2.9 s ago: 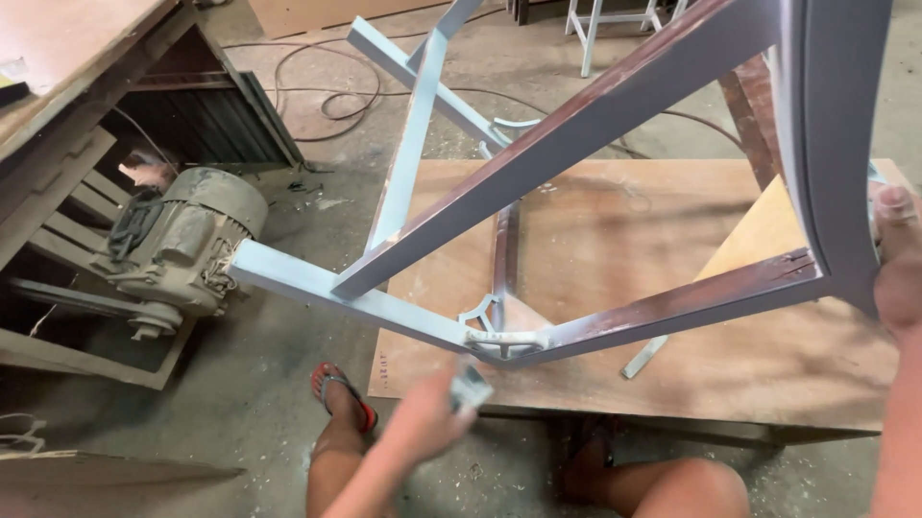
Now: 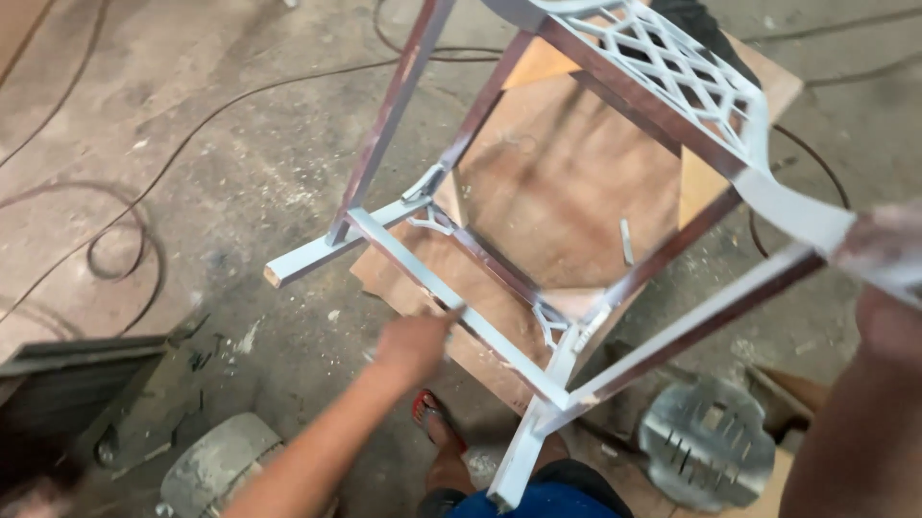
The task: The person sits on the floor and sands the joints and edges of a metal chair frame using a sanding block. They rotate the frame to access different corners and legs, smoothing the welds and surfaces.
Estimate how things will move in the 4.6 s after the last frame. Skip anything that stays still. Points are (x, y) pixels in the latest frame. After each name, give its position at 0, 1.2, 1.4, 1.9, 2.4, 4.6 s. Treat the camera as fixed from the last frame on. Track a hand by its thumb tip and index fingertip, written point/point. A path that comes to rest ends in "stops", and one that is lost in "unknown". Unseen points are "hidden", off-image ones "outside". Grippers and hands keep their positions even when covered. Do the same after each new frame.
light blue-grey chair frame with lattice back: (562, 245) (591, 242) (595, 245) (572, 232) (558, 223) hidden
folded grey sandpaper pad: (444, 317) (553, 394) (483, 326) (462, 298) (361, 221) (535, 307)
left hand: (419, 350)/(468, 305) (516, 438)/(557, 376) (474, 363)/(497, 337) (448, 364)/(480, 299) (371, 256)/(387, 237) (534, 335)/(545, 317)
right hand: (896, 267)/(852, 256) outside/(889, 209) outside/(885, 209) (921, 249)/(873, 230) (899, 273)/(863, 245) unknown

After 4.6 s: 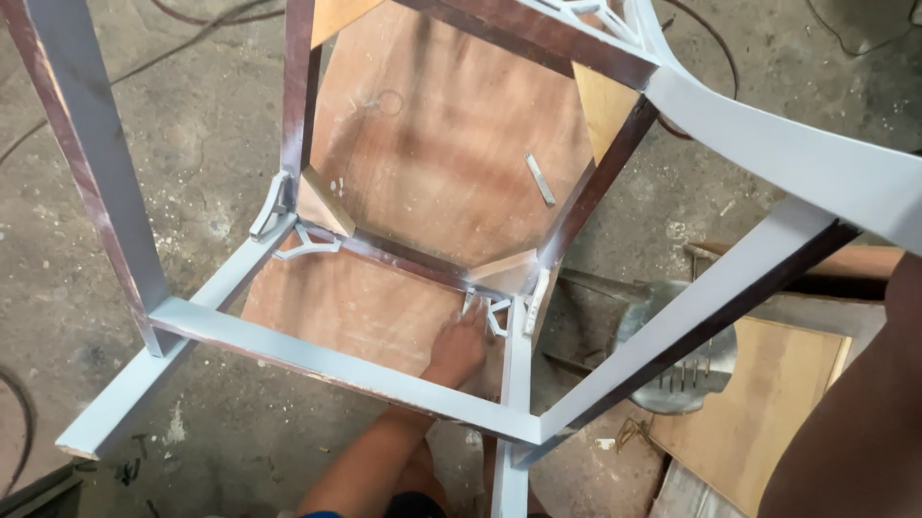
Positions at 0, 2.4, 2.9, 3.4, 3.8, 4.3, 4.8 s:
light blue-grey chair frame with lattice back: hidden hidden hidden (433, 225) (433, 225) (406, 197) (370, 179)
folded grey sandpaper pad: (471, 307) (367, 275) (344, 375) outside outside (317, 401) (265, 242)
left hand: (481, 339)/(486, 312) (363, 301)/(362, 283) (351, 381)/(354, 381) outside outside (110, 421)/(123, 372) (89, 422)/(139, 357)

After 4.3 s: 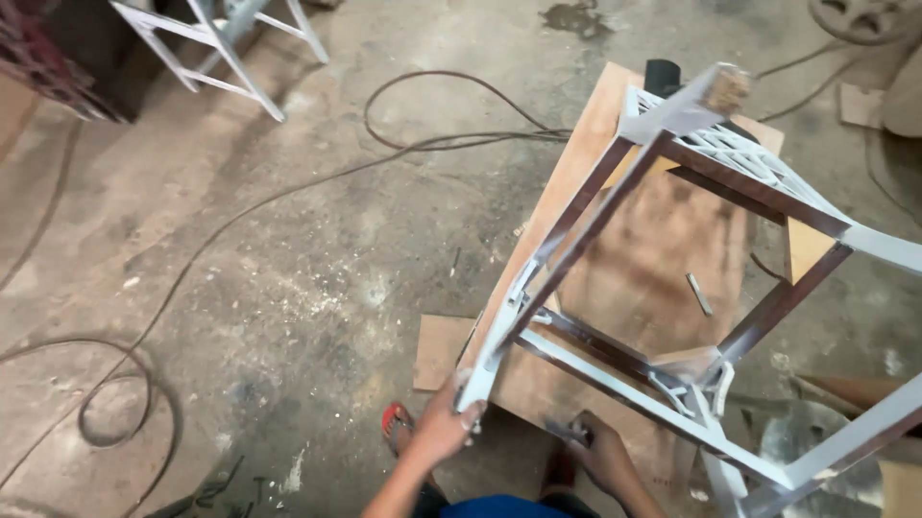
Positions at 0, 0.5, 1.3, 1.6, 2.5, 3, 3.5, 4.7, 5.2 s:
light blue-grey chair frame with lattice back: (677, 281) (657, 265) (672, 285) (668, 281) (665, 295) (672, 285) (667, 285) (671, 291) (668, 296)
folded grey sandpaper pad: (568, 430) (532, 300) (531, 311) (529, 318) (556, 310) (556, 308) (555, 308) (555, 306) (563, 312)
left hand: (481, 403)/(471, 372) (471, 400)/(466, 366) (456, 429)/(450, 403) (460, 425)/(456, 376) (445, 439)/(441, 413) (458, 423)/(456, 379) (460, 425)/(457, 379) (445, 414)/(448, 383) unknown
right hand: (571, 438)/(581, 438) (523, 294)/(529, 294) (514, 320)/(521, 304) (508, 336)/(516, 313) (518, 314)/(529, 304) (525, 306)/(531, 304) (508, 315)/(533, 294) (512, 298)/(524, 288) (529, 317)/(535, 315)

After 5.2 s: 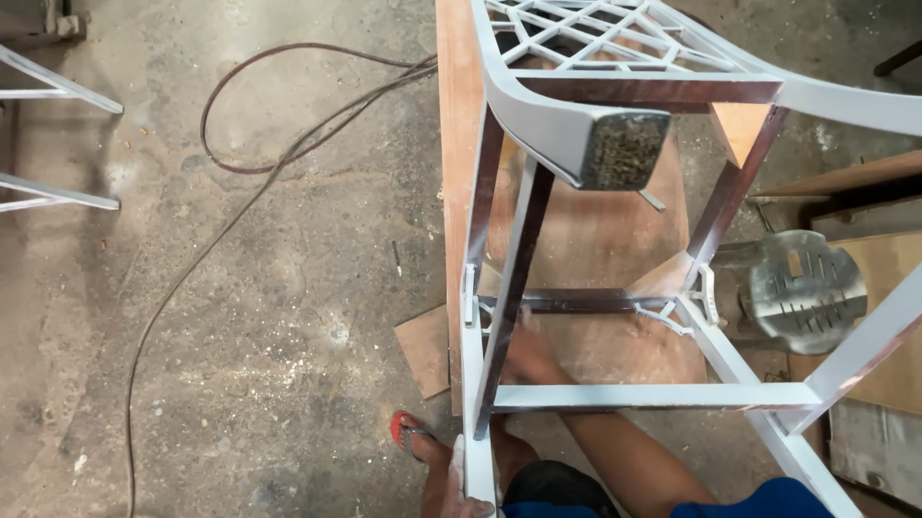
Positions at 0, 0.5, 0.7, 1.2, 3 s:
folded grey sandpaper pad: (521, 315) (517, 319) (516, 315) (510, 316) (569, 318)
right hand: (490, 343)/(495, 330) (501, 341)/(497, 328) (490, 345)/(491, 330) (497, 344)/(495, 330) (567, 308)/(564, 307)

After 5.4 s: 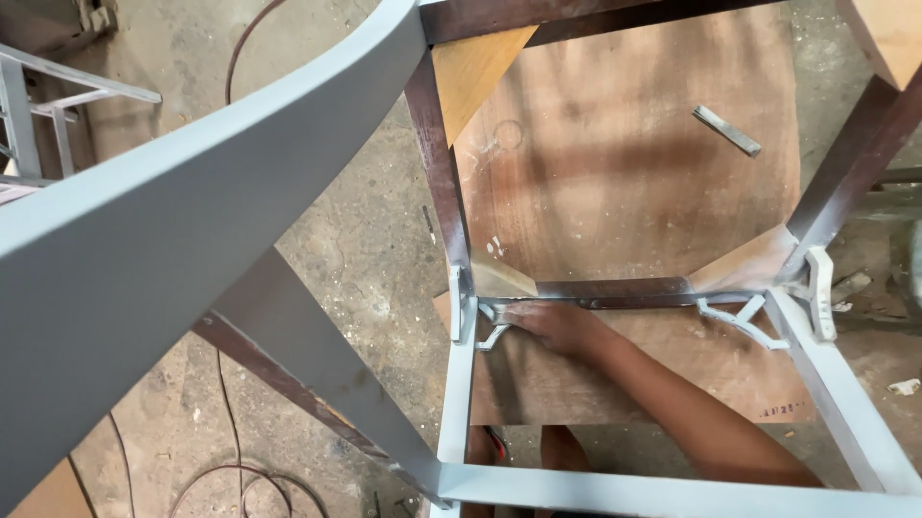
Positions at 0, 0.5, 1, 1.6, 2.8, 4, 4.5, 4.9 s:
light blue-grey chair frame with lattice back: hidden hidden (624, 375) (575, 325) (549, 255) (569, 309) (577, 360) (585, 364)
folded grey sandpaper pad: (498, 312) (599, 419) outside (383, 471) (403, 444) outside outside outside
right hand: (531, 322)/(506, 318) (602, 433)/(596, 408) outside (546, 382)/(569, 360) (498, 393)/(529, 451) (510, 394)/(551, 409) (496, 421)/(547, 423) (502, 411)/(540, 417)

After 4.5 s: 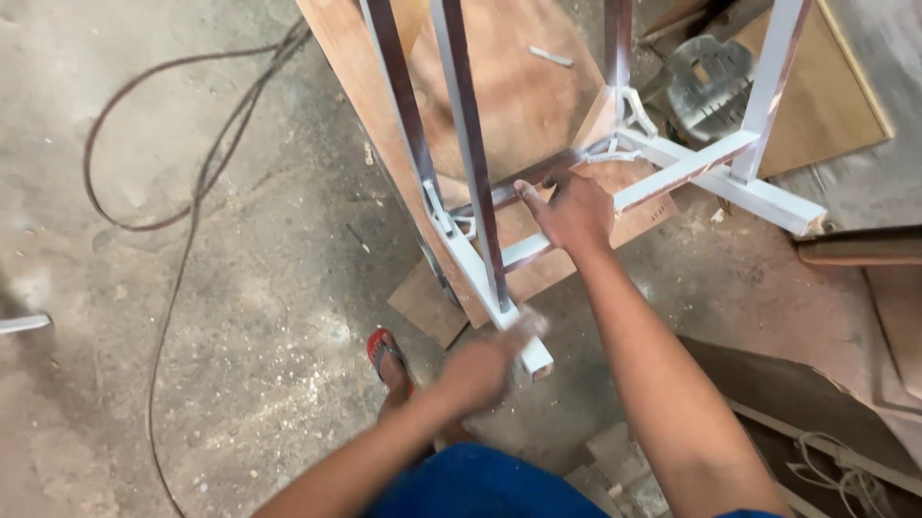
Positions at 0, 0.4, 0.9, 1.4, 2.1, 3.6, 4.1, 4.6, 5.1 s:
light blue-grey chair frame with lattice back: (547, 115) (552, 120) (550, 125) (555, 112) (561, 118) (494, 119) (469, 116) (470, 123) (491, 133)
folded grey sandpaper pad: (527, 328) (531, 350) (530, 366) (551, 350) hidden (448, 272) (438, 232) (452, 268) (489, 334)
left hand: (500, 376)/(527, 332) (497, 393)/(552, 341) (513, 391)/(542, 366) (546, 370)/(549, 368) (476, 262)/(483, 264) (460, 295)/(440, 255) (443, 234)/(429, 226) (469, 272)/(437, 252) (508, 348)/(474, 313)
right hand: (518, 186)/(545, 191) (518, 181)/(539, 192) (524, 179)/(542, 193) (528, 186)/(548, 188) (536, 178)/(551, 187) (535, 185)/(549, 189) (532, 194)/(557, 214) (524, 200)/(554, 214) (531, 189)/(557, 209)

